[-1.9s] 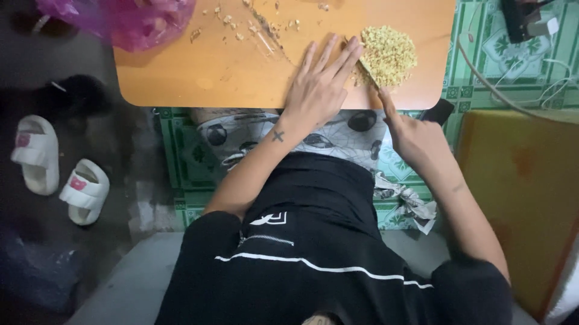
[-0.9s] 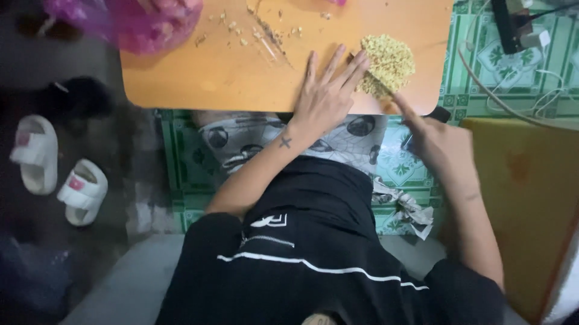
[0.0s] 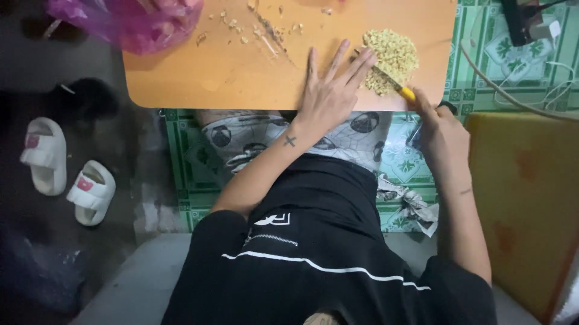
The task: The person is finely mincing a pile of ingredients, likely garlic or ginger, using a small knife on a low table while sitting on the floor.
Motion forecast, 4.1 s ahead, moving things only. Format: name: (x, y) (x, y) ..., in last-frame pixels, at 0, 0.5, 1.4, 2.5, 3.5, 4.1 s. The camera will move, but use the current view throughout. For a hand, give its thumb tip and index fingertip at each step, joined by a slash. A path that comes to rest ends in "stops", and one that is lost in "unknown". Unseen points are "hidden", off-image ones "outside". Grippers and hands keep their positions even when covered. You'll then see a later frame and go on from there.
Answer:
small knife with yellow handle: (402, 89) (410, 82) (414, 71) (401, 61) (412, 57) (378, 93)
left hand: (350, 87)/(372, 55) (352, 88)/(373, 57) (349, 87)/(370, 53) (351, 82)/(351, 41) (354, 82)/(356, 38) (351, 82)/(364, 33)
right hand: (429, 121)/(422, 92) (442, 99)/(440, 87) (447, 80)/(442, 71) (432, 70)/(432, 59) (448, 63)/(439, 56) (380, 127)/(387, 93)

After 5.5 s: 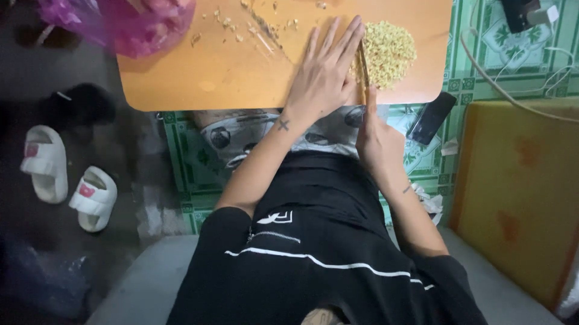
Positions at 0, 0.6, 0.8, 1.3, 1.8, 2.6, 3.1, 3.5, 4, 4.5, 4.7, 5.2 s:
small knife with yellow handle: (367, 83) (378, 83) (379, 85) (387, 84) (390, 82) (396, 69) (398, 75) (420, 102) (419, 87) (435, 90) (438, 63) (412, 7)
left hand: (346, 74)/(360, 27) (347, 75)/(359, 28) (346, 74)/(357, 28) (347, 74)/(358, 28) (347, 76)/(357, 28) (341, 52)/(354, 46) (370, 90)/(402, 68) (355, 88)/(373, 45) (386, 104)/(416, 73) (357, 85)/(374, 42) (364, 80)/(379, 45) (366, 68)/(377, 59)
right hand: (369, 123)/(376, 89) (376, 122)/(389, 87) (379, 123)/(390, 88) (381, 123)/(394, 92) (387, 116)/(398, 87) (413, 87)/(412, 66) (416, 100)/(413, 85) (436, 120)/(440, 105) (432, 105)/(434, 93) (453, 105)/(455, 94) (453, 92)/(458, 70) (429, 45)/(436, 22)

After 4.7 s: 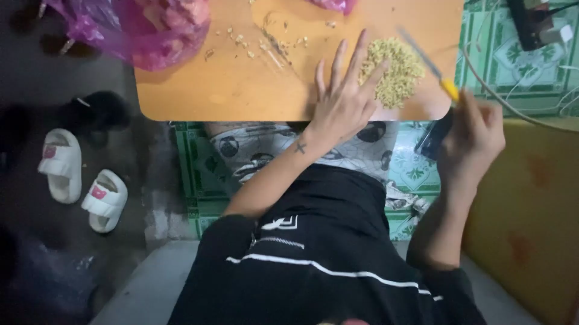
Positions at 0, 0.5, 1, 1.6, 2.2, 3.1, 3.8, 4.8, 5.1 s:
small knife with yellow handle: (443, 81) (420, 28) (438, 16) stops
black smartphone: (434, 137) (434, 137) (446, 127) (464, 122) (462, 161) (363, 99) (378, 99) (461, 142) (456, 139)
left hand: (372, 94)/(387, 61) (374, 83)/(385, 75) (384, 76)/(377, 82) (378, 72)/(391, 63) (375, 74)/(385, 62) (354, 102)/(386, 53) (379, 69)/(380, 39) (376, 74)/(388, 52) (375, 73)/(386, 52)
right hand: (460, 108)/(464, 87) (436, 62)/(443, 41) (439, 132)/(468, 122) (453, 133)/(460, 117) (446, 193)/(439, 154) (334, 116)/(345, 89) (389, 128)/(382, 83) (474, 136)/(471, 136) (463, 131)/(470, 134)

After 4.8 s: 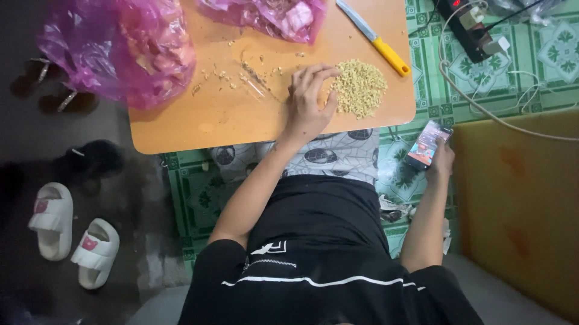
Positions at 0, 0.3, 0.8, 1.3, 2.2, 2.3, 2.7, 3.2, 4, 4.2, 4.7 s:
small knife with yellow handle: (375, 40) (375, 40) (375, 40) (402, 77) (359, 125) (359, 121) (353, 117) stops
left hand: (334, 94)/(340, 74) (333, 93)/(338, 74) (325, 95)/(330, 73) (310, 92)/(316, 73) (315, 100)/(325, 74) (321, 106)/(331, 77) (330, 111)/(333, 77) (331, 110)/(332, 75) (330, 111)/(332, 74) (332, 112)/(334, 75) (334, 110)/(339, 75)
right hand: (438, 139)/(436, 140) (428, 136)/(435, 138) (397, 95)/(397, 85) (407, 96)/(405, 82) (364, 136)/(371, 125) (362, 137)/(364, 114) (359, 143)/(355, 111) (363, 140)/(357, 107) (361, 147)/(357, 113) (366, 144)/(359, 110) (365, 143)/(358, 110)

